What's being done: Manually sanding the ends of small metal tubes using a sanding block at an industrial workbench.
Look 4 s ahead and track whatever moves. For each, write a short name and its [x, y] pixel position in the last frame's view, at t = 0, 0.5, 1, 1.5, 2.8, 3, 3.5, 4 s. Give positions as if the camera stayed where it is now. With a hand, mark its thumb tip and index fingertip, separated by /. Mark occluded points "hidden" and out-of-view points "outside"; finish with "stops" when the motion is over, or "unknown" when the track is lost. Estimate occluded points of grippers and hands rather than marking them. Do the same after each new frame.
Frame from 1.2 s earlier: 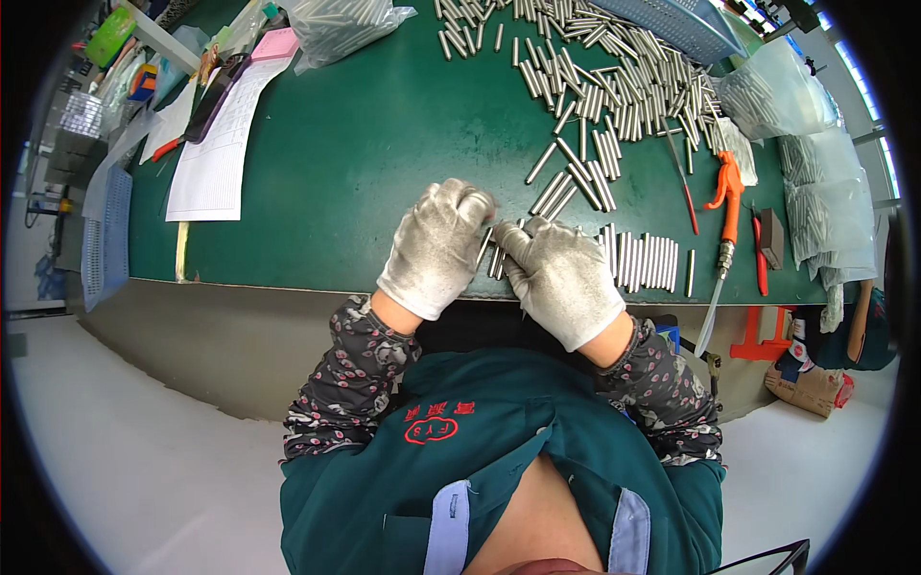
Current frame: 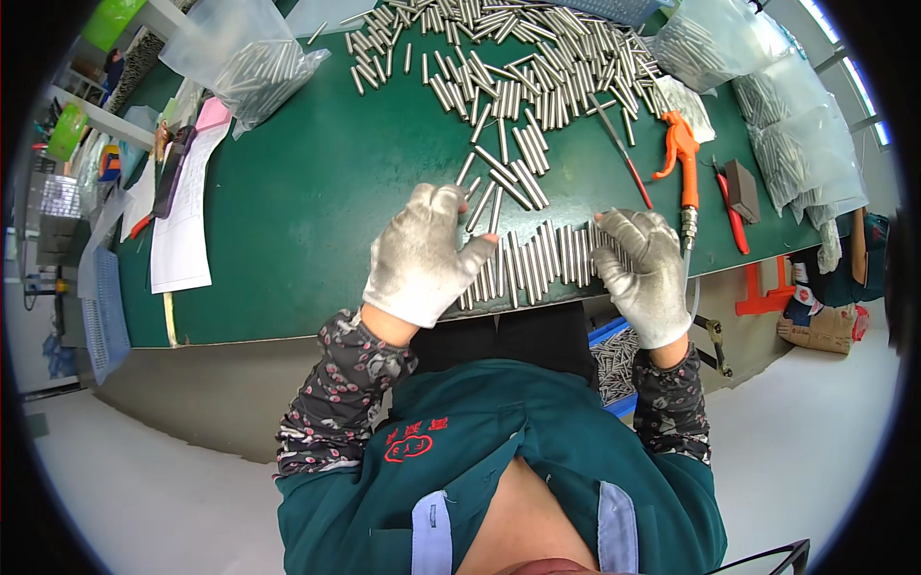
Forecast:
small steel tube: [481, 207] [442, 176] [418, 233] [425, 241] [373, 256] [400, 292] hidden hidden
small steel tube: [495, 210] [449, 178] [429, 272] [411, 288] [411, 288] [411, 288] hidden hidden
left hand: [485, 246]/[460, 202] [444, 191]/[435, 165] [436, 281]/[428, 251] [414, 249]/[419, 208] [367, 216]/[361, 219] [398, 242]/[379, 260] [508, 325]/[527, 237] [506, 296]/[530, 230]
right hand: [601, 257]/[604, 220] [609, 257]/[610, 232] [630, 257]/[636, 219] [657, 245]/[663, 214] [649, 247]/[646, 230] [636, 242]/[637, 221] [557, 300]/[566, 220] [556, 268]/[563, 208]

